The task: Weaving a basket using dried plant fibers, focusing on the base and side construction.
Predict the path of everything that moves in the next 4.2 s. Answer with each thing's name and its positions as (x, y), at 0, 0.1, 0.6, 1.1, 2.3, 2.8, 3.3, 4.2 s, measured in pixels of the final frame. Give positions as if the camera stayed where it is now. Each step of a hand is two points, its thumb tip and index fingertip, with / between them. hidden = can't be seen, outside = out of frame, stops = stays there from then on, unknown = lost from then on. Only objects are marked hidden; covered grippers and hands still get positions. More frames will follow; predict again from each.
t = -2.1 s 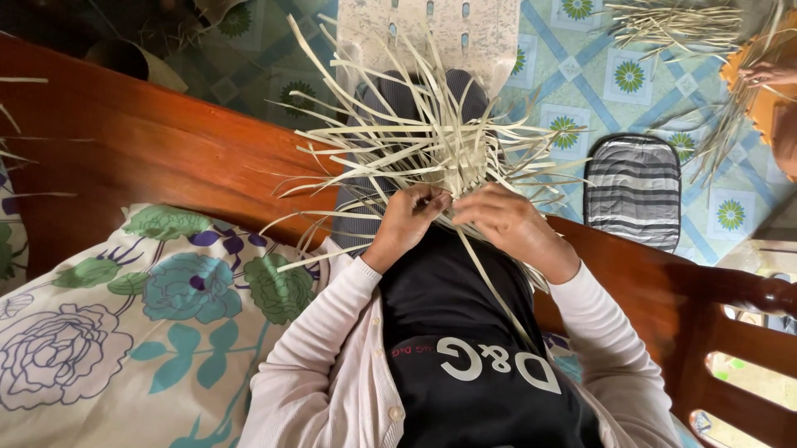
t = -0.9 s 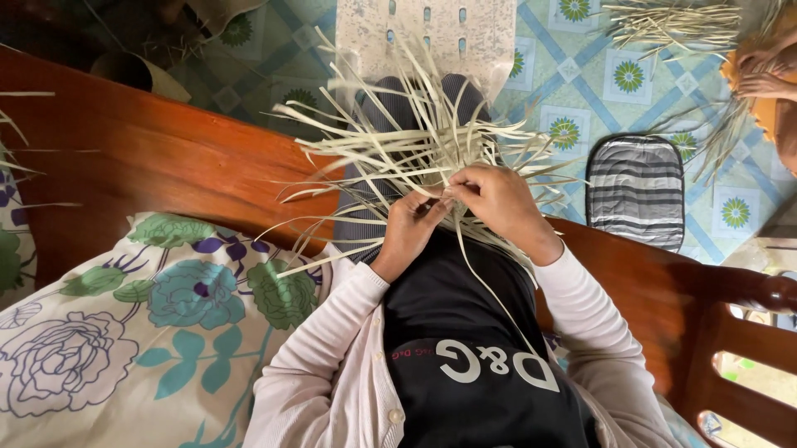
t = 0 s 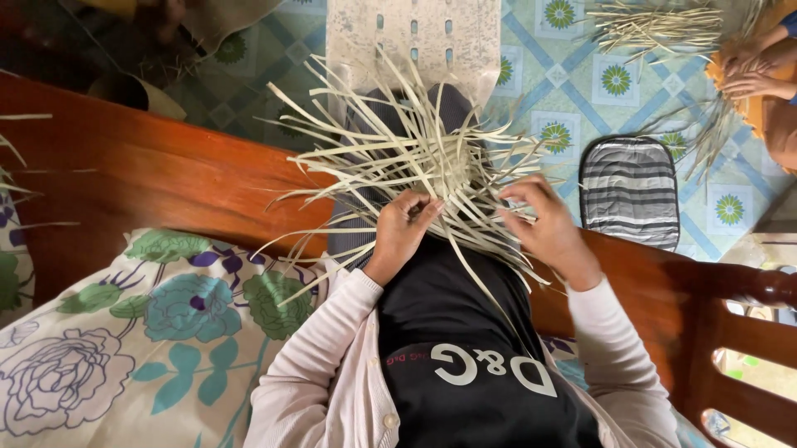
left hand: (440, 200)/(435, 205) (441, 199)/(434, 202) (451, 188)/(445, 204) (472, 193)/(459, 209) (423, 252)/(429, 201) (403, 241)/(394, 200) (439, 200)/(430, 210) (441, 206)/(442, 205)
right hand: (498, 212)/(498, 195) (451, 250)/(467, 211) (442, 231)/(445, 228) (480, 201)/(479, 209) (455, 224)/(452, 189) (455, 218)/(444, 187) (453, 220)/(453, 187) (473, 210)/(464, 174)

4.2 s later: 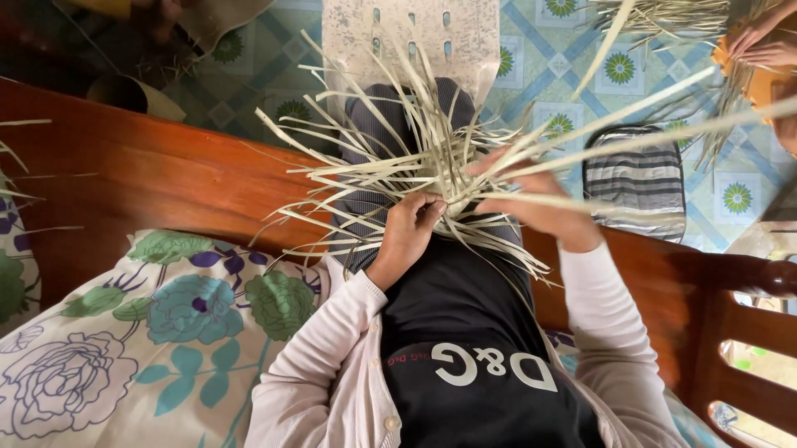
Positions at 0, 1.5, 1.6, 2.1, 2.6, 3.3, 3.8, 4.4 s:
left hand: (441, 201)/(443, 200) (448, 205)/(453, 195) (447, 204)/(450, 199) (454, 204)/(451, 199) (453, 199)/(449, 205) (461, 197)/(459, 205) (467, 197)/(462, 202) (464, 190)/(448, 216)
right hand: (474, 205)/(464, 168) (449, 191)/(458, 183) (449, 198)/(460, 195) (456, 193)/(455, 188) (469, 213)/(467, 210) (463, 199)/(467, 195) (480, 192)/(474, 180) (478, 210)/(474, 203)

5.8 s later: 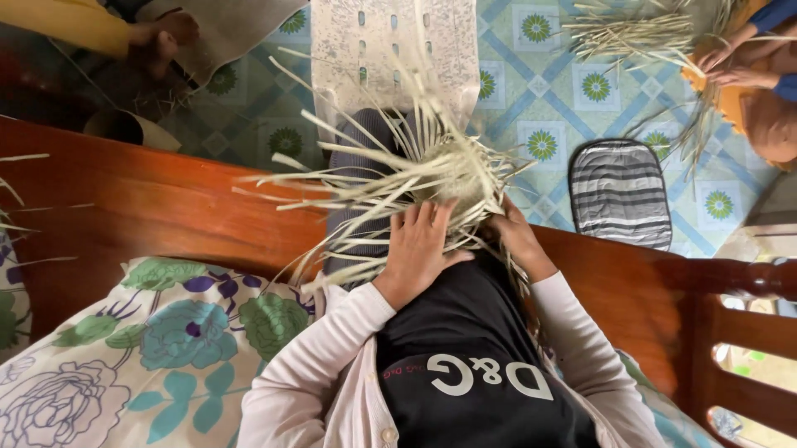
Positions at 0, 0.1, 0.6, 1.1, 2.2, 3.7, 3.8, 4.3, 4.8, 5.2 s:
partly woven straw basket: (458, 182) (463, 182) (473, 178) (427, 169) (434, 175) (425, 184) (424, 185) (437, 185) stops
left hand: (465, 261)/(453, 200) (451, 234)/(452, 202) (431, 223)/(439, 232) (366, 233)/(351, 211) (454, 208)/(445, 206) (266, 192)/(282, 148) (174, 180)/(139, 164) (429, 251)/(428, 230) (325, 249)/(309, 219) (430, 217)/(426, 215)
right hand: (480, 218)/(489, 180) (499, 219)/(491, 200) (515, 225)/(513, 216) (447, 233)/(452, 192) (455, 206)/(448, 188) (444, 234)/(435, 199) (446, 234)/(435, 200) (447, 242)/(428, 207) (451, 234)/(436, 201) (455, 237)/(438, 203)

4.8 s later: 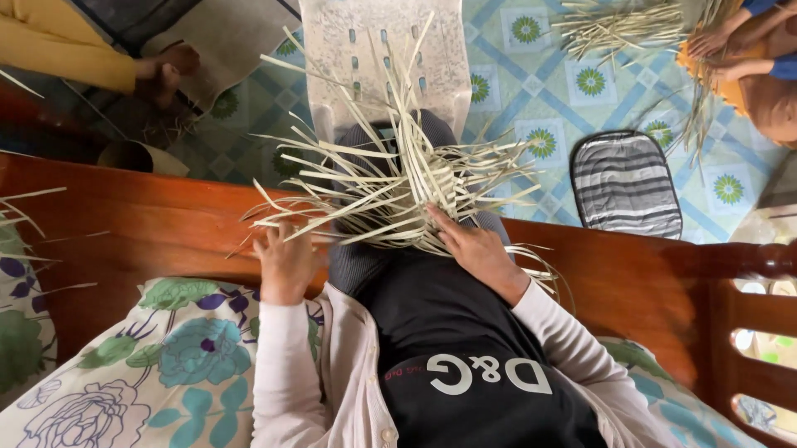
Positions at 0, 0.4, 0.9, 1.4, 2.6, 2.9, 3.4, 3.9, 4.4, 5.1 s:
left hand: (324, 257)/(307, 229) (422, 219)/(419, 217) (425, 219)/(424, 223) (430, 224)/(432, 226) (431, 220)/(433, 226) (430, 223)/(435, 224) (430, 221)/(428, 218) (427, 218)/(430, 211) (431, 215)/(433, 217) (431, 210)/(433, 209)
right hand: (443, 234)/(426, 202) (448, 237)/(428, 205) (453, 213)/(440, 220) (441, 229)/(434, 226) (444, 228)/(440, 228) (434, 222)/(432, 217) (447, 226)/(440, 226) (439, 207)/(439, 197) (447, 215)/(437, 214) (451, 222)/(446, 220)

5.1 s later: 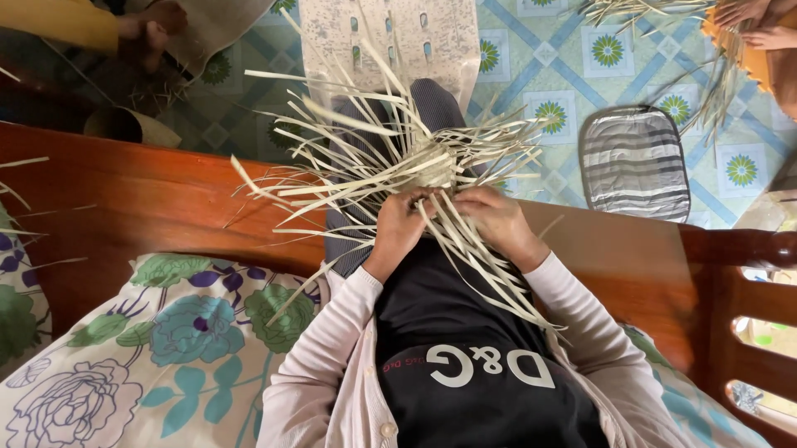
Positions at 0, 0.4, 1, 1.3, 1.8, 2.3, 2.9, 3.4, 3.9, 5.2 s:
left hand: (438, 193)/(440, 192) (444, 191)/(444, 197) (445, 191)/(439, 193) (440, 201)/(428, 210) (450, 195)/(440, 200) (443, 183)/(437, 212) (452, 175)/(430, 216) (435, 163)/(440, 200) (319, 215)/(318, 211) (425, 200)/(425, 200)
right hand: (459, 207)/(453, 205) (462, 210)/(453, 213) (455, 186)/(447, 177) (435, 211)/(422, 210) (431, 227)/(430, 187) (438, 284)/(425, 271) (467, 183)/(462, 190) (437, 220)/(444, 180) (444, 219)/(429, 191) (428, 213)/(430, 198)

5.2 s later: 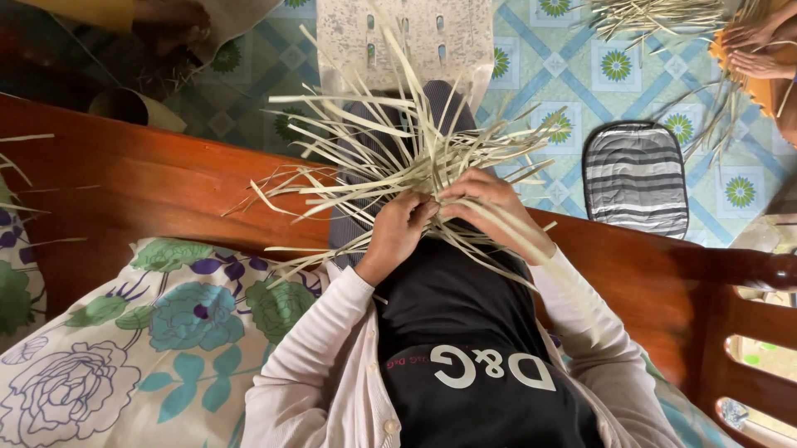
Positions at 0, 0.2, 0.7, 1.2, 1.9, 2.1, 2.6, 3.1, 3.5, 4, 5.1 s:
left hand: (434, 199)/(434, 199) (437, 203)/(435, 204) (442, 200)/(440, 202) (437, 196)/(436, 195) (448, 191)/(450, 198) (448, 186)/(448, 203) (451, 189)/(448, 201) (454, 169)/(443, 186) (464, 177)/(446, 203) (418, 203)/(416, 200) (422, 212)/(416, 208)
right hand: (438, 211)/(441, 197) (441, 196)/(445, 189) (455, 209)/(449, 208) (456, 204)/(456, 204) (469, 196)/(471, 190) (482, 204)/(465, 194) (461, 203)/(467, 196) (478, 264)/(479, 259) (497, 210)/(498, 205) (432, 195)/(428, 197) (444, 206)/(446, 211)

